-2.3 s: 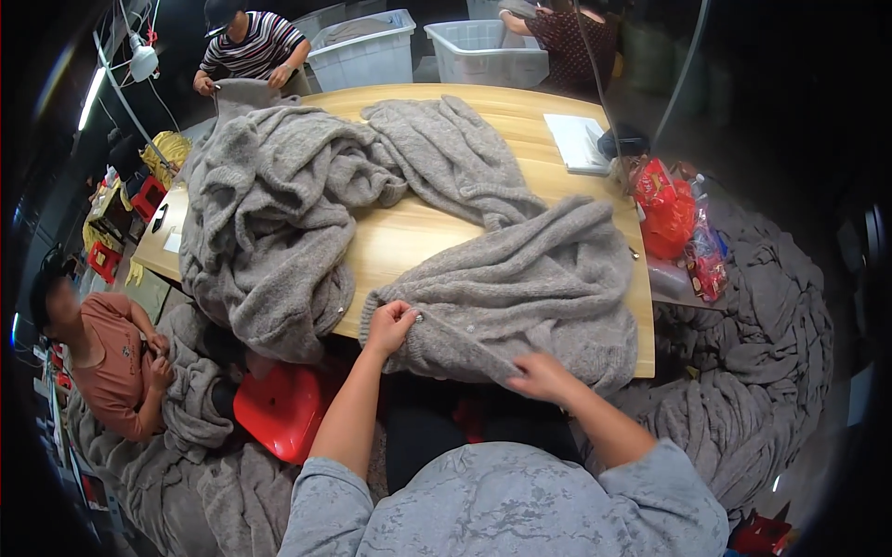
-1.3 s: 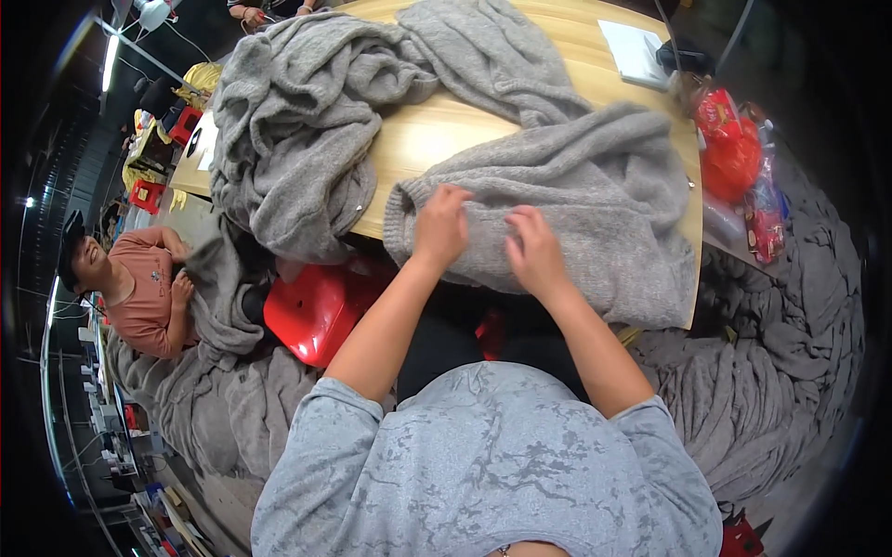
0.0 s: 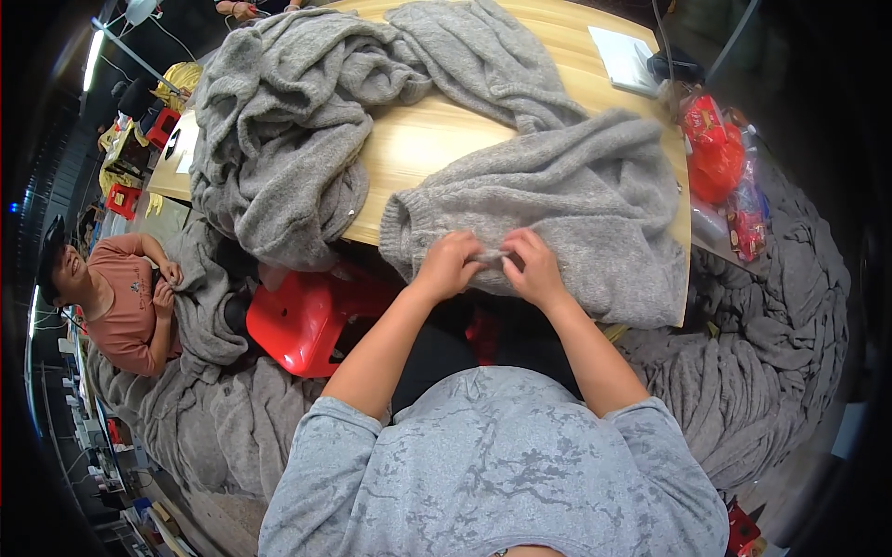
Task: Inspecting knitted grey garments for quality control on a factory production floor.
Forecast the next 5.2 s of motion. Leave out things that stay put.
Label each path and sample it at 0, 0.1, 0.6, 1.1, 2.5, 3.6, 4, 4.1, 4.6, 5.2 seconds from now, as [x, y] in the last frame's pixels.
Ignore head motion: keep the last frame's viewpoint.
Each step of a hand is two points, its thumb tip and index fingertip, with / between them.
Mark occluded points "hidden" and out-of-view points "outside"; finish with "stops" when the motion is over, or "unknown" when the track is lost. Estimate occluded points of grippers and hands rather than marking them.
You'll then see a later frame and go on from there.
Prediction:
grey knitted cardigan: [551, 216] [548, 216] [546, 215] [560, 216] [562, 205] [568, 213] [562, 205] [556, 207] [553, 207] [572, 207]
left hand: [479, 267]/[477, 256] [474, 270]/[478, 261] [463, 272]/[471, 264] [471, 253]/[476, 240] [474, 238]/[476, 236] [467, 242]/[470, 249] [471, 239]/[470, 249] [470, 242]/[470, 250] [475, 232]/[472, 236] [503, 247]/[503, 240]
right hand: [505, 258]/[509, 253] [511, 260]/[514, 256] [476, 249]/[476, 247] [477, 239]/[481, 243] [484, 236]/[488, 243] [484, 244]/[483, 237] [487, 237]/[492, 240] [487, 238]/[495, 241] [516, 254]/[521, 249] [516, 253]/[523, 240]

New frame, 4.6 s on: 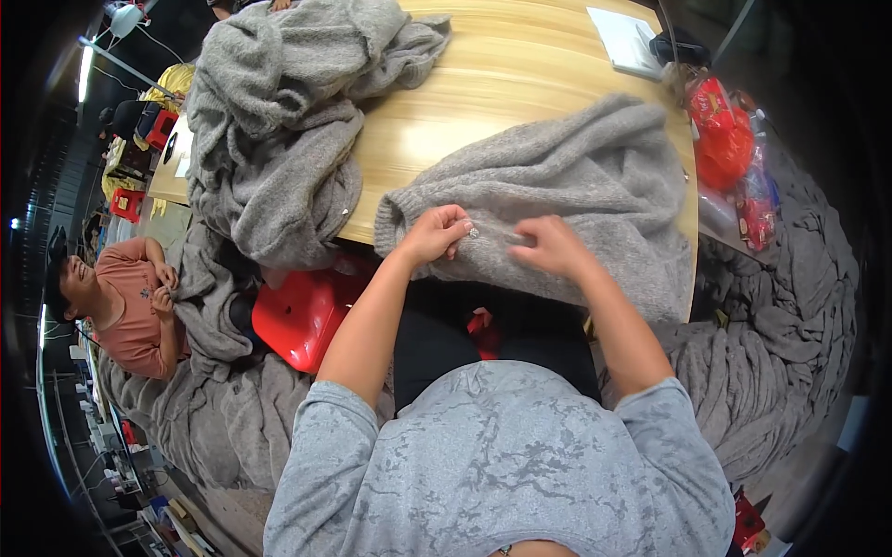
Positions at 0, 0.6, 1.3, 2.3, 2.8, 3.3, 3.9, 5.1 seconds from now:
grey knitted cardigan: [555, 198] [600, 202] [661, 236] [593, 208] [651, 236] [653, 236] [647, 242] [639, 244]
left hand: [474, 226]/[471, 229] [503, 240]/[503, 233] [487, 235]/[488, 238] [488, 275]/[498, 267] [476, 254]/[482, 244] [472, 239]/[478, 229] [470, 224]/[464, 228] [461, 215]/[461, 223]
right hand: [517, 248]/[522, 242] [517, 247]/[524, 233] [492, 244]/[498, 240] [503, 250]/[506, 244] [485, 235]/[489, 238] [485, 239]/[491, 237] [473, 230]/[479, 228] [472, 225]/[478, 224]

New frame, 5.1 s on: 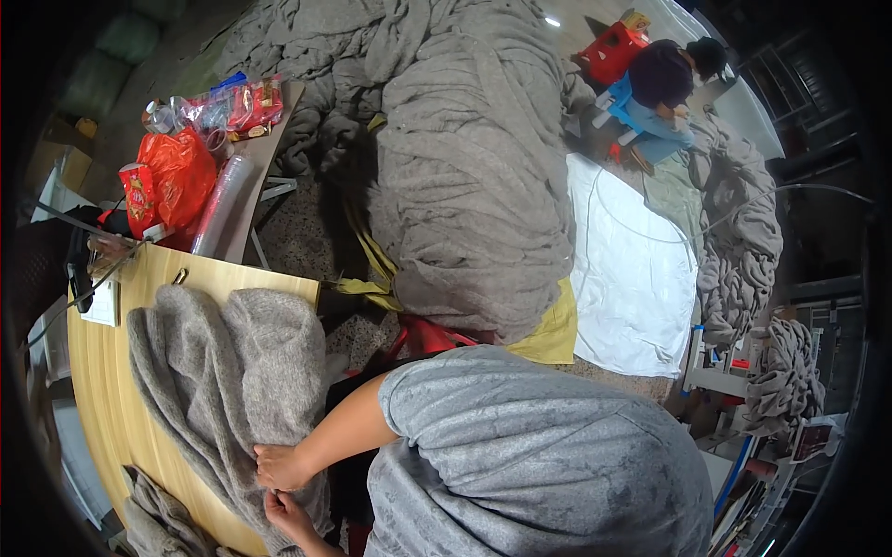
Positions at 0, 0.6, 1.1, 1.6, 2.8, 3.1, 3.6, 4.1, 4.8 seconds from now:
grey knitted cardigan: [244, 383] [239, 383] [216, 499] outside hidden hidden hidden hidden hidden
grey knitted cardigan: hidden hidden hidden hidden hidden hidden outside outside [182, 458]
left hand: [276, 489]/[282, 488] [281, 497]/[287, 503] [283, 509]/[269, 514] outside [295, 549]/[293, 544] outside/[311, 552] outside unknown
right hand: [281, 485]/[279, 479] [282, 485]/[280, 480] [261, 453]/[253, 447] [354, 526]/[324, 528] [345, 131]/[344, 141] [685, 173]/[682, 232] [599, 200]/[613, 290] [442, 382]/[448, 445] [287, 480]/[268, 474]

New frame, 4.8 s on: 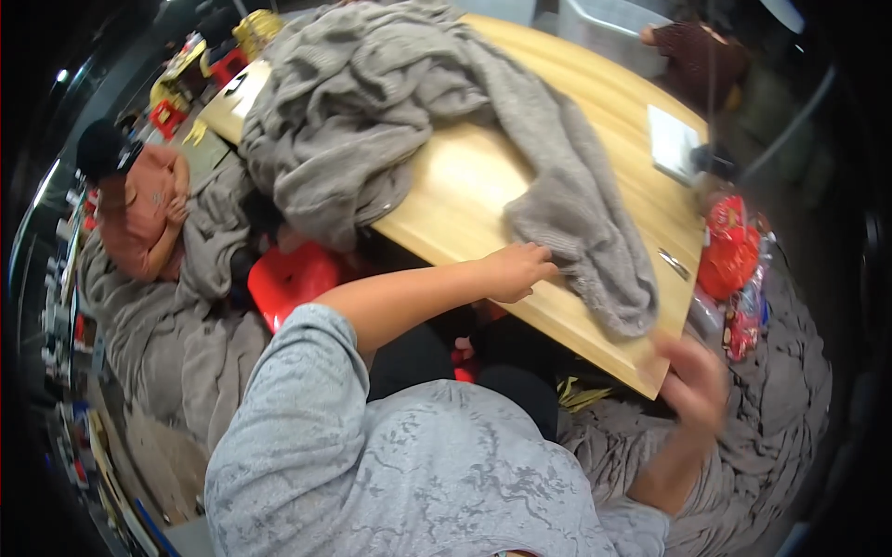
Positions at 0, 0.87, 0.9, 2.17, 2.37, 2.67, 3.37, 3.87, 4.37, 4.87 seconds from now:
grey knitted cardigan: [571, 188] [620, 288] [635, 304] [763, 209] [623, 149] [549, 252] [565, 269] [590, 282] [568, 262] [579, 261]
left hand: [530, 291]/[557, 274] [605, 222]/[637, 188] [620, 236]/[655, 200] [675, 43]/outside [466, 58]/[465, 8] [414, 244]/[420, 219] [394, 204]/[406, 196] [418, 209]/[423, 200] [482, 204]/[488, 182] [406, 195]/[422, 189]
right hand: [663, 403]/[650, 372] [754, 454]/[728, 439] [760, 461]/[729, 442] unknown

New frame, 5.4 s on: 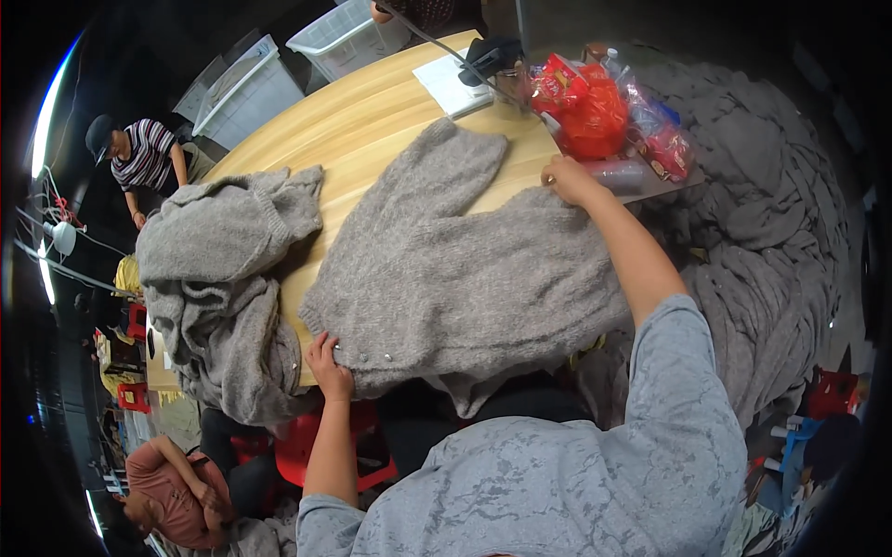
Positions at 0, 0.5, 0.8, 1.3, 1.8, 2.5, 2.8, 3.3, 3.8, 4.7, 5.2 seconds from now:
grey knitted cardigan: [453, 278] [464, 279] [459, 283] [443, 277] [440, 267] [435, 264] [434, 268] [440, 267] [440, 272] [430, 288] [447, 268]
small metal thread snips: [548, 181] [622, 207] [605, 199] hidden hidden hidden hidden hidden hidden hidden hidden
left hand: [334, 360]/[336, 342] [329, 359]/[327, 344] [328, 358]/[325, 346] [340, 351]/[334, 335] [351, 330]/[337, 316] [401, 327]/[388, 318] [384, 341]/[383, 337] [380, 339]/[385, 343] [387, 340]/[386, 343] [380, 356]/[377, 345] [395, 356]/[395, 344]
right hand: [553, 184]/[550, 179] [607, 210]/[608, 212] [604, 198]/[603, 197] [530, 268]/[529, 239] [526, 230]/[503, 205] [419, 308]/[397, 300] [393, 336]/[386, 324] [395, 339]/[396, 330] [392, 335]/[395, 332] [424, 291]/[417, 294] [397, 277]/[393, 274]

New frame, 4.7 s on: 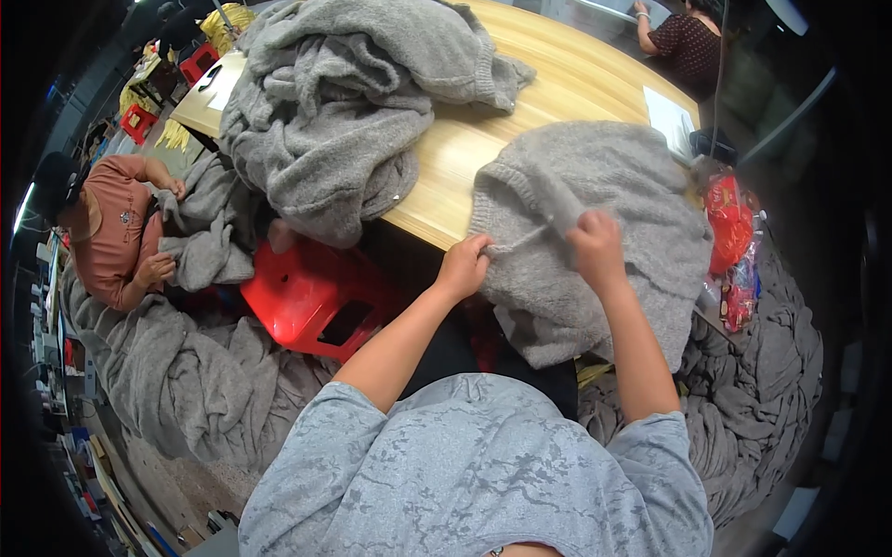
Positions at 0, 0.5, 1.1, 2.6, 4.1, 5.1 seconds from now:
left hand: [485, 255]/[490, 244] [497, 266]/[508, 257] [507, 244]/[512, 233] [517, 230]/[513, 230] [508, 232]/[504, 225] [495, 221]/[494, 216]
right hand: [580, 241]/[574, 238] [542, 209]/[539, 204] [533, 213]/[539, 215] [527, 226]/[533, 234] [514, 230]/[513, 227] [499, 241]/[509, 233]

